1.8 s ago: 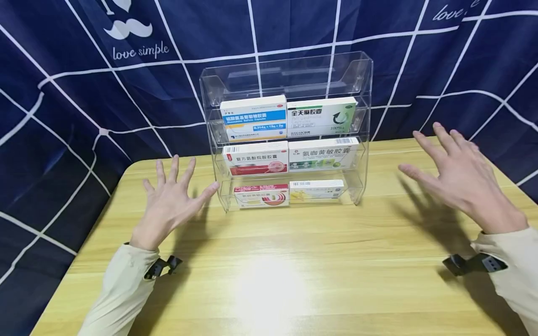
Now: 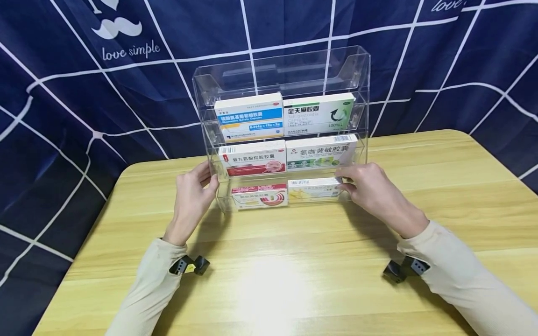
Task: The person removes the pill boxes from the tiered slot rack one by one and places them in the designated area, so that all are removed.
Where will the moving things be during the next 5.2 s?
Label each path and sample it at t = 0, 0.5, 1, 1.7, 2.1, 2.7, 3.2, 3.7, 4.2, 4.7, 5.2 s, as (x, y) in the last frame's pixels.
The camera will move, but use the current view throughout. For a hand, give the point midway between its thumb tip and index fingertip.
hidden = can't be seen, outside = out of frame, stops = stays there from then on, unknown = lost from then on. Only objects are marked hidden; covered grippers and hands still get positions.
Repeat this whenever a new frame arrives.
white and yellow pill box: (315, 189) (316, 189) (318, 174) (321, 195) (319, 212) (317, 217) (317, 216) (314, 222) stops
right hand: (345, 183) (347, 183) (353, 169) (356, 183) (353, 200) (347, 209) (346, 209) (345, 212) (326, 202) (296, 190) (291, 190)

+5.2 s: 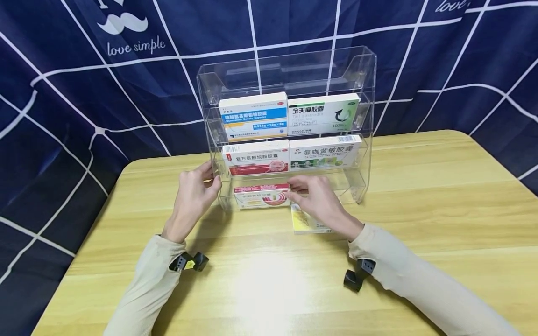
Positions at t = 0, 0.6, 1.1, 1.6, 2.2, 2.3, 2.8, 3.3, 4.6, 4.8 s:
white pill box with magenta swirl: (262, 195) (263, 195) (263, 189) (264, 188) (267, 195) (266, 198) (262, 209) (262, 218) (258, 230) (258, 230)
right hand: (294, 190) (296, 188) (297, 184) (299, 183) (303, 190) (301, 192) (297, 203) (293, 210) (278, 244) (279, 244)

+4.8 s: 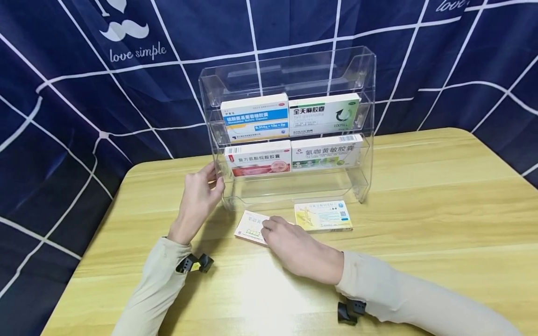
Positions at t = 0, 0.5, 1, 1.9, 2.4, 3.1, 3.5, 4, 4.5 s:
white pill box with magenta swirl: (261, 230) (264, 224) (267, 221) stops
white pill box with green cartoon strip: (325, 152) (325, 152) (325, 152) (325, 152) (325, 152) (326, 152) (327, 151) (334, 142) (336, 136)
right hand: (282, 243) (278, 238) (281, 234) (286, 215) (337, 153) (363, 146) (365, 145) (371, 133) (380, 131)

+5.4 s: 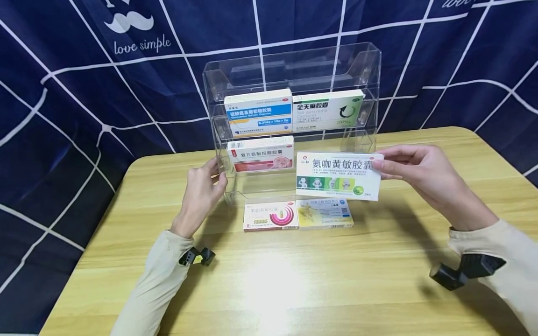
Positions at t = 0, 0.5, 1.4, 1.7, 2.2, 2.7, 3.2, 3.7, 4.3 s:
white pill box with green cartoon strip: (339, 175) (340, 198) (340, 225) (340, 233) (339, 242) (340, 246) stops
right hand: (384, 162) (384, 186) (378, 213) (377, 219) (376, 227) (374, 230) (372, 230) (374, 224) (357, 200)

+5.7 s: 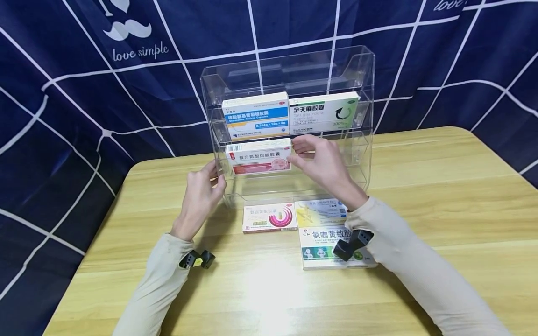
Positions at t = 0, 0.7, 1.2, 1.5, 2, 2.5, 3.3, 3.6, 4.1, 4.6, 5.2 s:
white pill box with red band: (259, 156) (259, 157) (258, 157) (260, 155) (260, 152) (263, 148) (270, 147) (275, 149) (277, 154) (280, 163) (280, 177)
right hand: (298, 150) (296, 150) (295, 147) (295, 146) (297, 144) (302, 140) (309, 140) (315, 142) (317, 148) (320, 156) (320, 169)

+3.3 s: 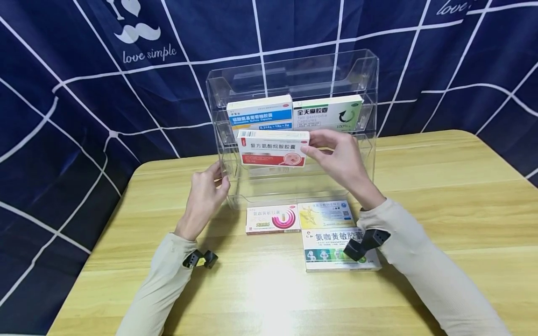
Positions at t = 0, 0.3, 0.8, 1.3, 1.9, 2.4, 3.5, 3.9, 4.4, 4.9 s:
white pill box with red band: (273, 148) (279, 151) (280, 155) (283, 164) (283, 177) (282, 191) (277, 202) (273, 207) (267, 217) (262, 228)
right hand: (313, 142) (318, 143) (321, 150) (323, 158) (323, 170) (320, 182) (314, 193) (310, 197) (304, 209) (300, 219)

